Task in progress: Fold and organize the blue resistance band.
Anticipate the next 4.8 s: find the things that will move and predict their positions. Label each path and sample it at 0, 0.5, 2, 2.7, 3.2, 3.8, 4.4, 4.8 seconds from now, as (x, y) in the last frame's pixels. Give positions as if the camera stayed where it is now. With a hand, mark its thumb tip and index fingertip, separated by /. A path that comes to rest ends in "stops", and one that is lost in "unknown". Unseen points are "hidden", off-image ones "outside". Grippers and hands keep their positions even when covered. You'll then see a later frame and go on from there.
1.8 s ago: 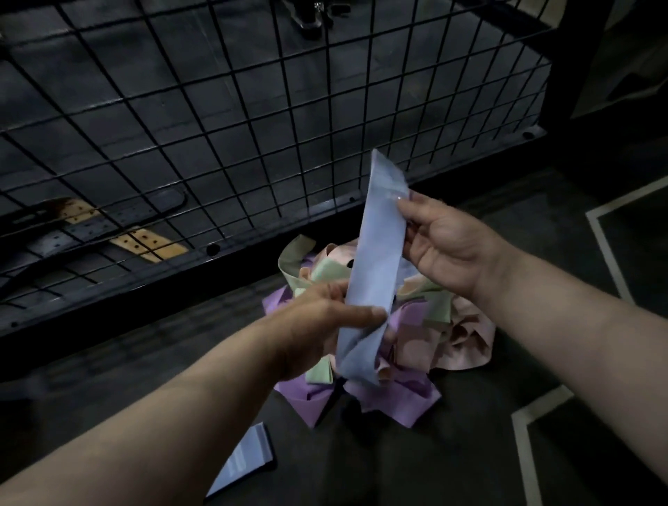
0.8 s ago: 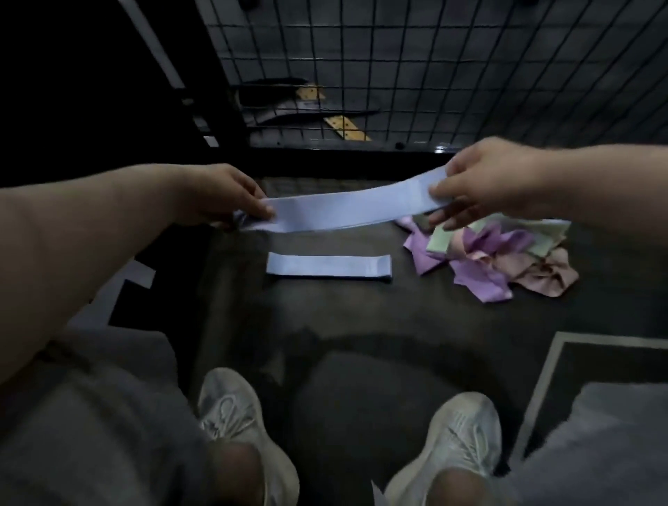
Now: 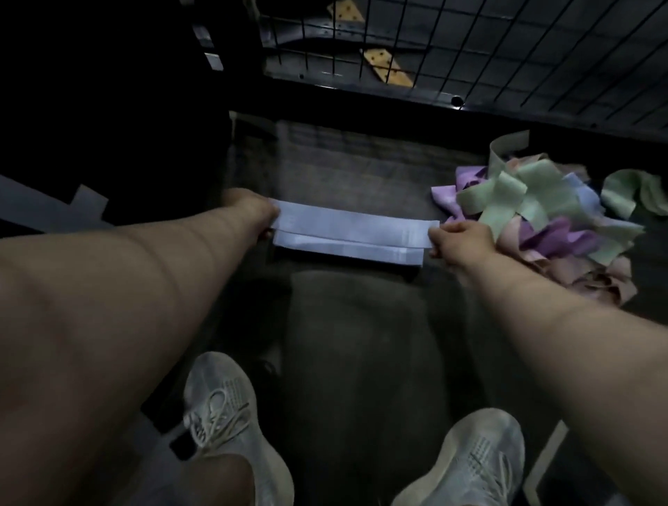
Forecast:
blue resistance band: (353, 226) (353, 241) (353, 244) (351, 244) (355, 244) (356, 243) (354, 245) (344, 243)
left hand: (278, 209)/(271, 204) (290, 216)/(286, 214) (282, 232)/(280, 230) (311, 240)/(320, 217) (321, 246)/(332, 214) (324, 255)/(328, 247) (292, 232)/(292, 222) (344, 222)/(337, 201)
right hand: (431, 230)/(434, 229) (423, 241)/(424, 246) (421, 250)/(427, 254) (392, 261)/(388, 231) (391, 257)/(390, 225) (392, 262)/(389, 255) (409, 251)/(423, 245) (441, 246)/(443, 226)

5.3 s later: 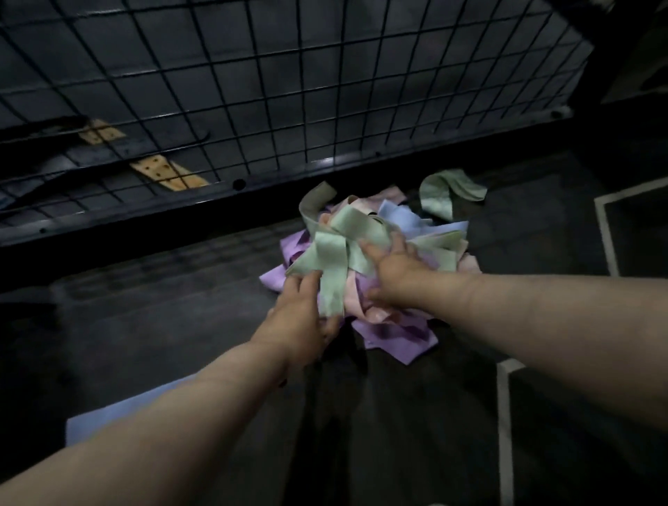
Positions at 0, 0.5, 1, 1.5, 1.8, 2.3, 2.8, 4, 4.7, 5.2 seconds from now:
blue resistance band: (402, 217) (402, 217) (397, 219) (448, 206) (476, 164) (429, 177) (394, 217) hidden outside hidden
bunch of green, purple and pink bands: (360, 271) (361, 272) (350, 247) (369, 263) (372, 272) (368, 276) stops
left hand: (343, 313)/(322, 266) (358, 287)/(365, 269) (314, 210)/(314, 193) (380, 279)/(353, 237) (387, 301)/(381, 243) (427, 238)/(426, 220) (350, 251)/(345, 252) unknown
right hand: (369, 294)/(362, 244) (388, 250)/(391, 237) (402, 231)/(412, 224) (467, 178)/(464, 188) (538, 124)/(538, 127) (448, 142)/(439, 147) (450, 155)/(436, 162) unknown

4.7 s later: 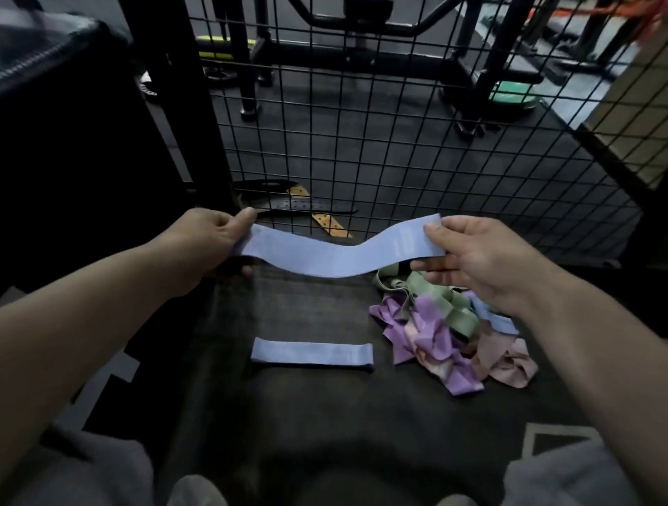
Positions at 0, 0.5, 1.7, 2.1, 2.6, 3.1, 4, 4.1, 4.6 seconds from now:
blue resistance band: (339, 260) (358, 310) (364, 297) (314, 341) stops
left hand: (258, 210)/(255, 243) (358, 291)/(364, 269) (286, 324)/(272, 323) (249, 318)/(245, 321) (257, 335)/(259, 333) (259, 336)/(257, 338) (289, 364)/(290, 331) (280, 339)/(272, 319) (255, 338)/(252, 341)
right hand: (424, 225)/(411, 235) (342, 259)/(343, 260) (456, 237)/(452, 246) (384, 334)/(386, 328) (369, 347)/(371, 347) (367, 353)/(374, 348) (351, 368)/(361, 335) (360, 351)/(375, 340) (365, 351)/(380, 345)

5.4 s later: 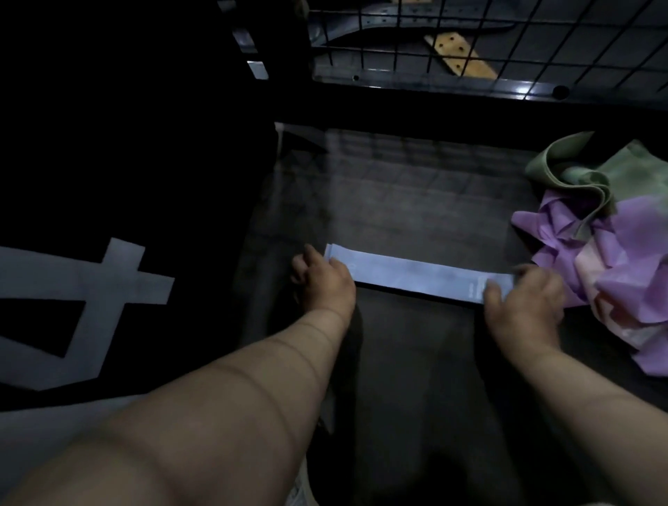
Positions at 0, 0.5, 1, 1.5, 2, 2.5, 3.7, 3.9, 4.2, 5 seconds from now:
bunch of green, purple and pink bands: (611, 245) (611, 245) (611, 245) (611, 245) (611, 245) (611, 245) outside outside outside outside
left hand: (330, 259)/(305, 247) (329, 264)/(335, 268) (373, 281)/(383, 243) (369, 285)/(377, 251) (360, 305)/(367, 257) (576, 301)/(566, 267) outside outside outside outside
right hand: (492, 283)/(518, 271) (498, 286)/(514, 278) (458, 306)/(452, 277) (469, 288)/(457, 266) (469, 294)/(461, 262) outside outside outside outside outside

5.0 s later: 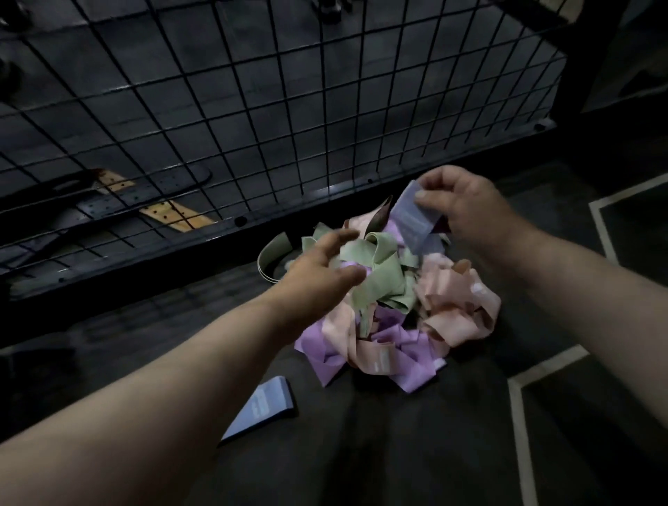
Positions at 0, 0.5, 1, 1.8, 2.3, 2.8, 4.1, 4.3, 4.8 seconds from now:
blue resistance band: (415, 219) (256, 251) hidden hidden outside (157, 483) (162, 491) (168, 462) (180, 435)
left hand: (365, 270)/(365, 229) (219, 338)/(246, 327) unknown
right hand: (412, 197)/(410, 193) (298, 80)/(289, 87) unknown

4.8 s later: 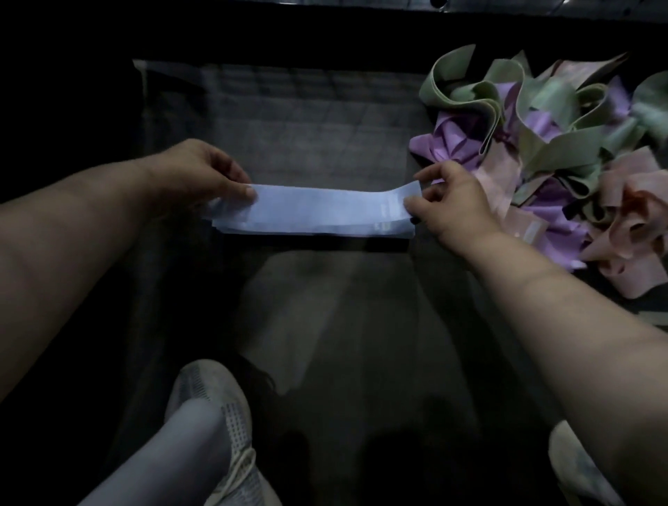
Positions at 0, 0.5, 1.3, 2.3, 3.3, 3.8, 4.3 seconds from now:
blue resistance band: (318, 208) (315, 217) (317, 214) (324, 209) (411, 198) (468, 190) (468, 190)
bunch of green, purple and pink bands: (543, 162) (543, 162) (543, 162) (543, 162) (528, 164) (514, 161) (523, 149)
left hand: (255, 197)/(246, 194) (249, 196)/(254, 190) (287, 236)/(290, 191) (264, 252)/(268, 207) (480, 207)/(507, 162) (521, 60)/(500, 67) (532, 73)/(514, 68)
right hand: (409, 199)/(417, 179) (397, 218)/(400, 196) (377, 244)/(385, 190) (377, 238)/(369, 190) (557, 241)/(555, 176) (630, 163)/(615, 159) (612, 127)/(621, 107)

